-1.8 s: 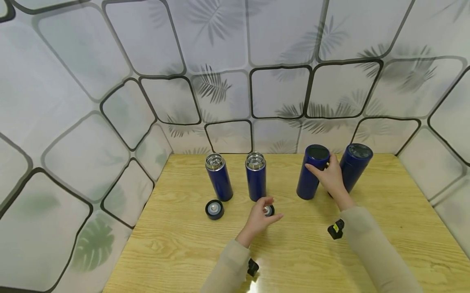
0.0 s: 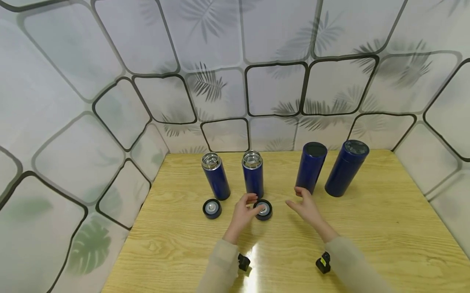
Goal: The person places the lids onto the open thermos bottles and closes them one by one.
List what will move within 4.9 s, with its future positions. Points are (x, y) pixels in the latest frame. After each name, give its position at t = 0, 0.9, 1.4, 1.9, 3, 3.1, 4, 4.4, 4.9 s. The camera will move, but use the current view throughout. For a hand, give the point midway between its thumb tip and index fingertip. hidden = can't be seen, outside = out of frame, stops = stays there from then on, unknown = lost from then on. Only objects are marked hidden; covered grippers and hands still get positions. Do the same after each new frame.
blue thermos bottle: (253, 176) (253, 176) (253, 176) (253, 176) (254, 177) (255, 178) (275, 198) stops
blue thermos lid: (263, 210) (262, 210) (262, 209) (268, 209) (292, 206) (294, 205) (310, 185) (309, 179) (303, 174)
left hand: (259, 200) (246, 198) (245, 188) (246, 177) (255, 170) (257, 170) (276, 191) (278, 193) (279, 194)
right hand: (290, 194) (264, 208) (263, 211) (268, 210) (293, 203) (296, 201) (316, 181) (314, 173) (303, 169)

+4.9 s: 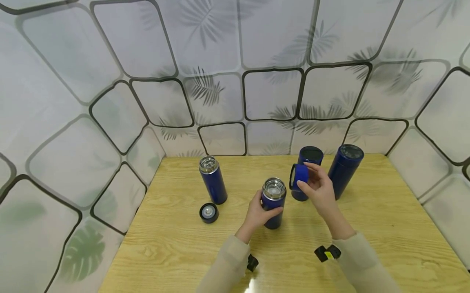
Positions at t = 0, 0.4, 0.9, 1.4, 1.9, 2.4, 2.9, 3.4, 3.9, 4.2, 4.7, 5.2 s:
blue thermos lid: (300, 177) (293, 176) (284, 178) (276, 183) stops
right hand: (300, 172) (294, 173) (284, 176) (272, 180) (270, 184) (277, 183) stops

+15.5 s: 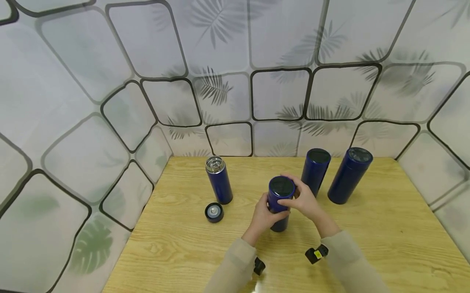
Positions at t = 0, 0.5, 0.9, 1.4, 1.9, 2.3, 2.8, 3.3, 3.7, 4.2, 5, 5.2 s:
blue thermos bottle: (279, 212) (279, 213) (282, 209) (283, 208) (283, 207) (285, 206) (284, 204) (282, 202) (275, 195) (271, 184) (272, 176) (272, 174)
blue thermos lid: (281, 189) (282, 188) (285, 183) (286, 182) (286, 182) (286, 183) (286, 183) (283, 182) (275, 175) (270, 162) (272, 155) (272, 154)
left hand: (282, 201) (283, 201) (286, 197) (287, 196) (287, 196) (286, 195) (284, 197) (282, 197) (276, 190) (271, 177) (272, 169) (273, 168)
right hand: (279, 187) (280, 187) (283, 182) (283, 180) (284, 181) (285, 187) (291, 201) (292, 213) (291, 217) stops

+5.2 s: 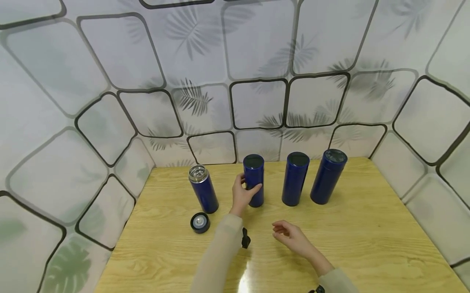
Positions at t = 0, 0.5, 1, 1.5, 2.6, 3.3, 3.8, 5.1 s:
blue thermos lid: (200, 222) (200, 222) (200, 222) (200, 222) (200, 222) (196, 222) (204, 221) (263, 213)
left hand: (254, 178) (252, 181) (246, 195) (218, 206) (167, 221) (167, 226) (178, 218) (203, 182)
right hand: (272, 229) (273, 229) (268, 229) (259, 226) (212, 220) (197, 221) (206, 219) (262, 211)

